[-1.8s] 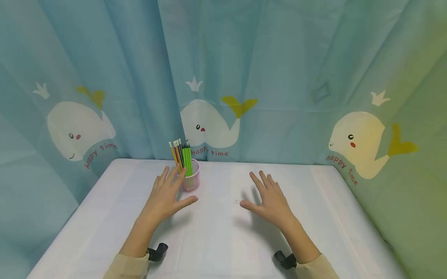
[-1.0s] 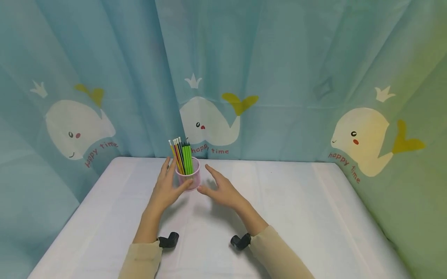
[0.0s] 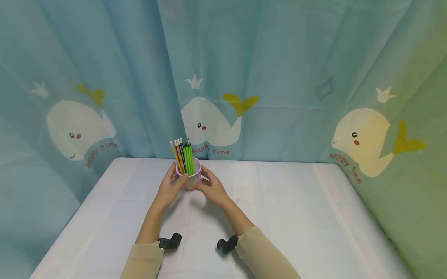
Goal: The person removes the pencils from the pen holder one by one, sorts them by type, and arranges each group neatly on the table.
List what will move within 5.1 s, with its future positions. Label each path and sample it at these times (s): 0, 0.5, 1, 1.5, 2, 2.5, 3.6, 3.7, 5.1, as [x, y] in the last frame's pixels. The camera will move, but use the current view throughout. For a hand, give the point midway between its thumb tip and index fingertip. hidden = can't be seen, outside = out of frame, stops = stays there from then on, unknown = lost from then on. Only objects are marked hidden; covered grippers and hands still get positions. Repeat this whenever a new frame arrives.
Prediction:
pink pen holder: [189, 174] [190, 175] [196, 178] [202, 180] [206, 182] [213, 186] [223, 189] [224, 189] [237, 195]
left hand: [179, 168] [182, 170] [188, 174] [195, 176] [198, 181] [204, 184] [214, 188] [215, 189] [231, 192]
right hand: [196, 175] [198, 177] [204, 179] [210, 182] [214, 183] [220, 185] [230, 187] [231, 187] [238, 180]

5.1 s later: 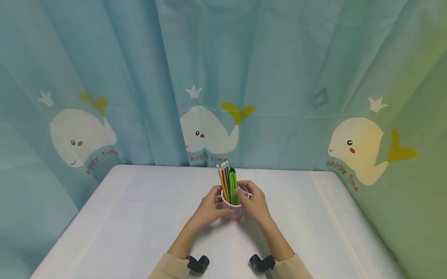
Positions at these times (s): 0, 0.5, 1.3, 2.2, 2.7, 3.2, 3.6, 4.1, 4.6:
green pencil: hidden [235, 187] [247, 183] [262, 178] [256, 190] [248, 193] [257, 194] [259, 198] [258, 200]
right hand: [235, 188] [235, 192] [246, 183] [263, 174] [255, 183] [247, 186] [255, 187] [258, 190] [257, 192]

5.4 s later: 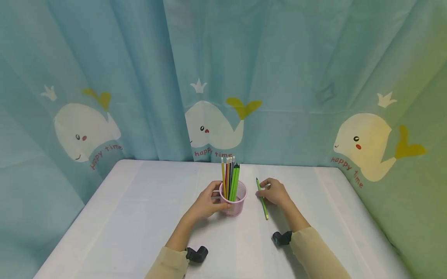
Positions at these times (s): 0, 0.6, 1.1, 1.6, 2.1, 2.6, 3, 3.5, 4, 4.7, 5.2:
green pencil: hidden hidden hidden hidden [237, 182] [240, 182] [246, 178] [251, 173] [254, 170] [263, 178] [271, 189]
right hand: [259, 191] [259, 189] [249, 178] [240, 175] [239, 179] [241, 178] [248, 170] [253, 163] [258, 160] [266, 166] [272, 174]

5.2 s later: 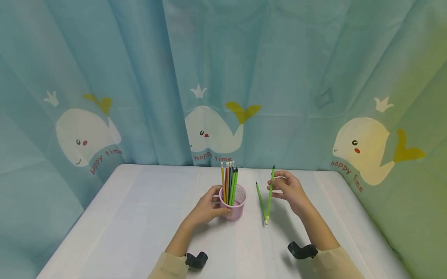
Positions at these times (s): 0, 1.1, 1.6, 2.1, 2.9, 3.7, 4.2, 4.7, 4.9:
green pencil: [270, 194] [270, 199] [266, 203] stops
right hand: [272, 179] [269, 186] [266, 188] [265, 185] [248, 176] [236, 178] [238, 178] [243, 177] [243, 176]

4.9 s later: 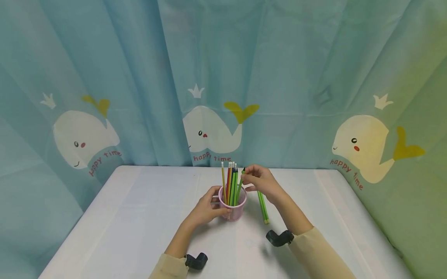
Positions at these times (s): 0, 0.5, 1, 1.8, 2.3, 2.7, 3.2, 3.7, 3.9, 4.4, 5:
green pencil: [240, 186] [242, 183] [246, 182] [256, 177] [262, 182] [268, 189] [272, 192] [272, 194] [271, 197] [270, 200] [271, 203]
right hand: [243, 176] [247, 173] [250, 168] [262, 162] [266, 164] [271, 170] [271, 174] [270, 177] [269, 179] [267, 183] [268, 184]

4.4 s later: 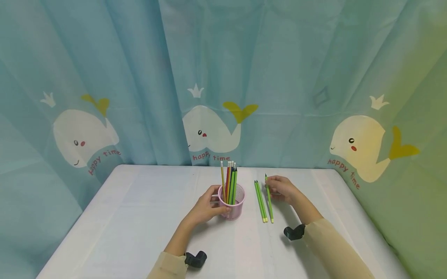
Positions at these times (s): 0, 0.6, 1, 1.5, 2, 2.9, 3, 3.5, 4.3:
green pencil: hidden hidden hidden hidden [234, 187] [237, 186] [238, 186] [242, 185] [247, 182]
right hand: [266, 182] [267, 183] [265, 181] [250, 176] [240, 174] [239, 177] [240, 177] [244, 176] [253, 170]

